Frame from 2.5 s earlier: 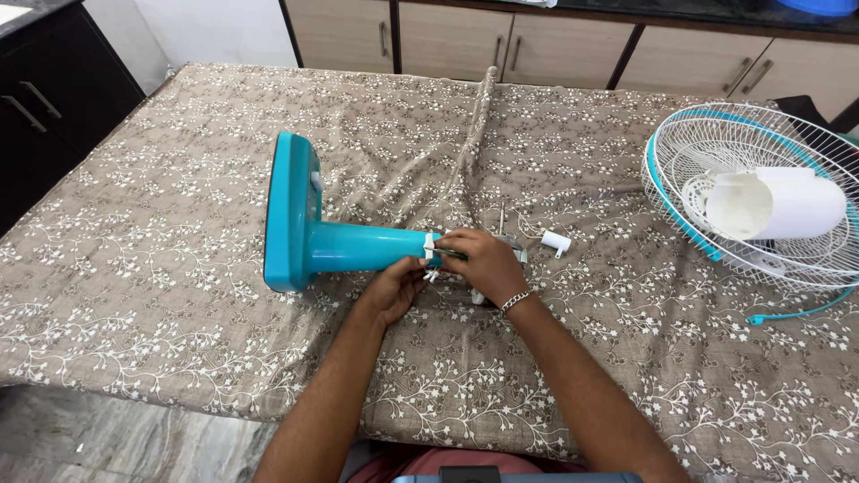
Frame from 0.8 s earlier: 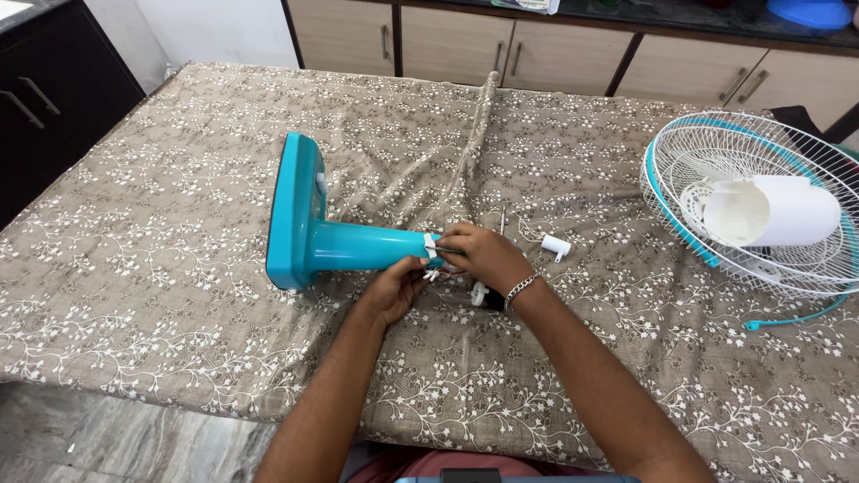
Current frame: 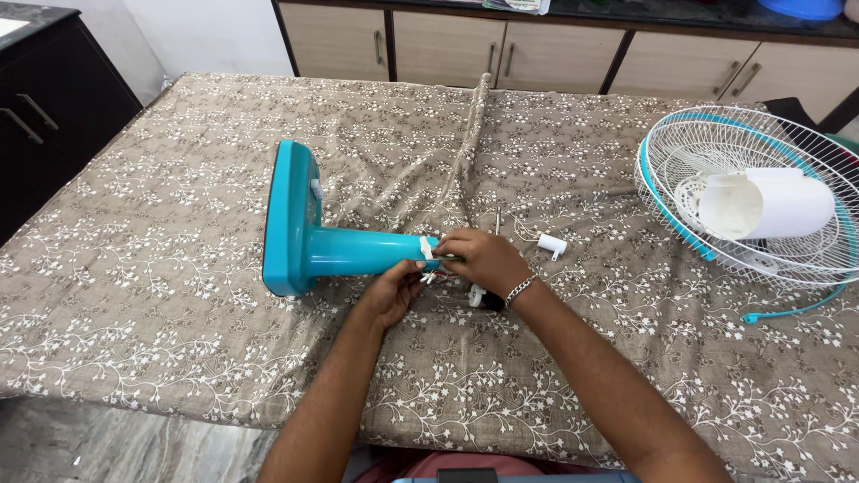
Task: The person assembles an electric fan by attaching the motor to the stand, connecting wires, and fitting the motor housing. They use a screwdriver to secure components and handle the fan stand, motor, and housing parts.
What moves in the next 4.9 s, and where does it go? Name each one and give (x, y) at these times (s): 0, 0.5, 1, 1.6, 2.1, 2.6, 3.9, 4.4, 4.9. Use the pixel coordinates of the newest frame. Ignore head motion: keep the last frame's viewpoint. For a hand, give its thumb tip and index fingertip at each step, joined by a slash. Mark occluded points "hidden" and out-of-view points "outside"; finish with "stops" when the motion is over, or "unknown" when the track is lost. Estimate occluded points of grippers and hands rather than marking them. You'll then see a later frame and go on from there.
green-handled screwdriver: (448, 255) (449, 253) (441, 251) (441, 249) (439, 245) (437, 244) (436, 248) (424, 255) (424, 255)
right hand: (441, 266)/(439, 255) (442, 262)/(436, 245) (437, 260)/(443, 248) (432, 258)/(443, 247) (431, 259)/(438, 244) (433, 257)/(436, 241) (447, 259)/(418, 247) (437, 247)/(404, 246) (421, 267)/(420, 252)

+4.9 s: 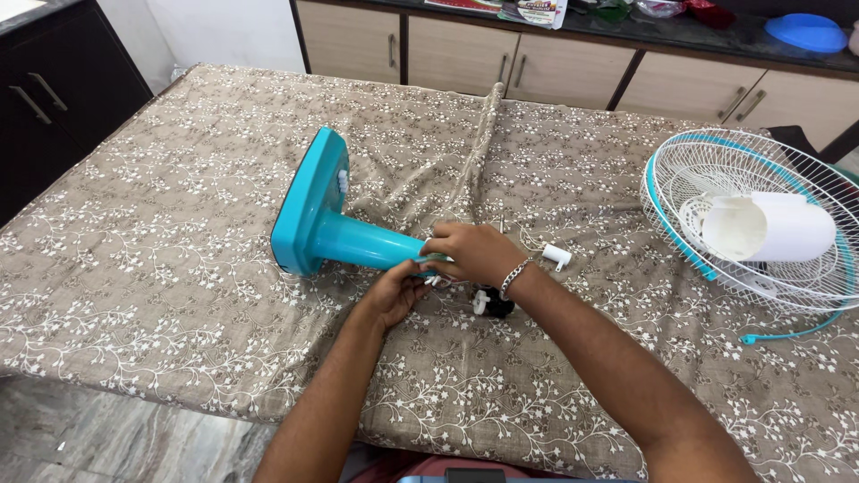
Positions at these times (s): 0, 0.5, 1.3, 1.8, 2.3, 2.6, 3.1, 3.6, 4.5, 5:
green-handled screwdriver: (434, 258) (425, 248) (431, 251) (426, 252) (429, 247) (428, 244) (431, 257) (432, 259) (432, 250) (448, 241)
right hand: (430, 269)/(429, 255) (419, 257)/(418, 244) (430, 272)/(427, 255) (427, 273)/(426, 250) (424, 265)/(422, 248) (426, 275)/(436, 245) (438, 274)/(424, 261) (444, 254)/(427, 258) (444, 277)/(434, 250) (437, 257)/(448, 242)

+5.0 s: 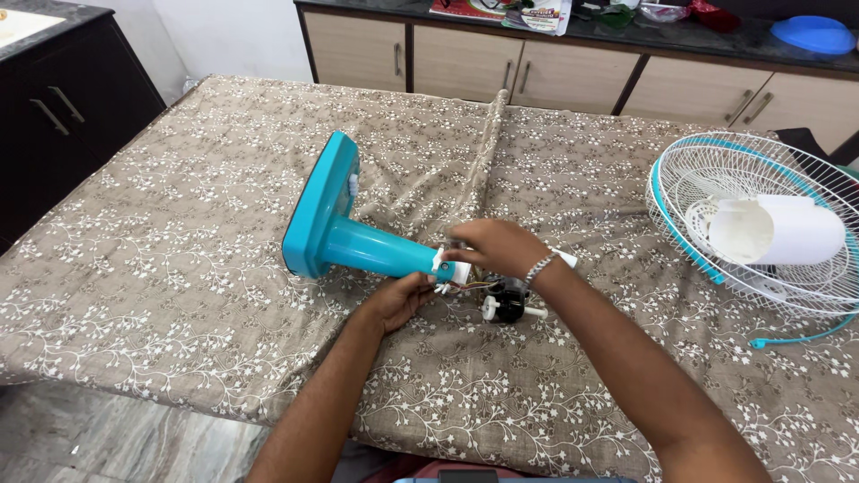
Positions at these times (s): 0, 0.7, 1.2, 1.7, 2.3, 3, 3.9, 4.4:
teal fan stand: (345, 239) (346, 235) (349, 234) (340, 201) (340, 211) (337, 236) stops
metal fan motor: (505, 297) (511, 270) (509, 266) (511, 268) (507, 279) (513, 282) (504, 273) (503, 270)
green-handled screwdriver: (454, 246) hidden hidden hidden (538, 222) (528, 223) (515, 232) (508, 232)
left hand: (434, 277)/(440, 263) (431, 269)/(439, 264) (433, 273)/(435, 259) (421, 229)/(428, 224) (405, 243)/(420, 217) (429, 243)/(415, 239) (429, 240)/(410, 241) (424, 242)/(408, 240)
right hand: (442, 262)/(453, 247) (490, 320)/(491, 308) (502, 305)/(499, 299) (515, 288)/(519, 258) (512, 267)/(517, 230) (511, 255)/(514, 231) (495, 246)/(507, 235) (500, 241)/(510, 236)

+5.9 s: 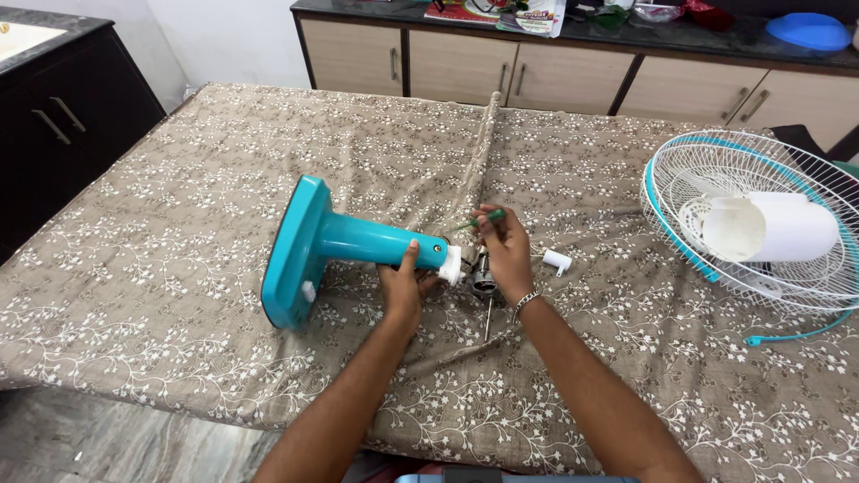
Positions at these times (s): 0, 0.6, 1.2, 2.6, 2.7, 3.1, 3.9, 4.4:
green-handled screwdriver: (483, 219) (459, 227) (453, 231) (449, 227) (448, 228) (449, 229) (451, 240) (447, 240)
right hand: (483, 219)/(479, 211) (455, 230)/(455, 223) (448, 239)/(451, 202) (451, 233)/(443, 209) (456, 228)/(447, 201) (455, 230)/(446, 202) (458, 249)/(448, 228) (450, 248)/(444, 230)

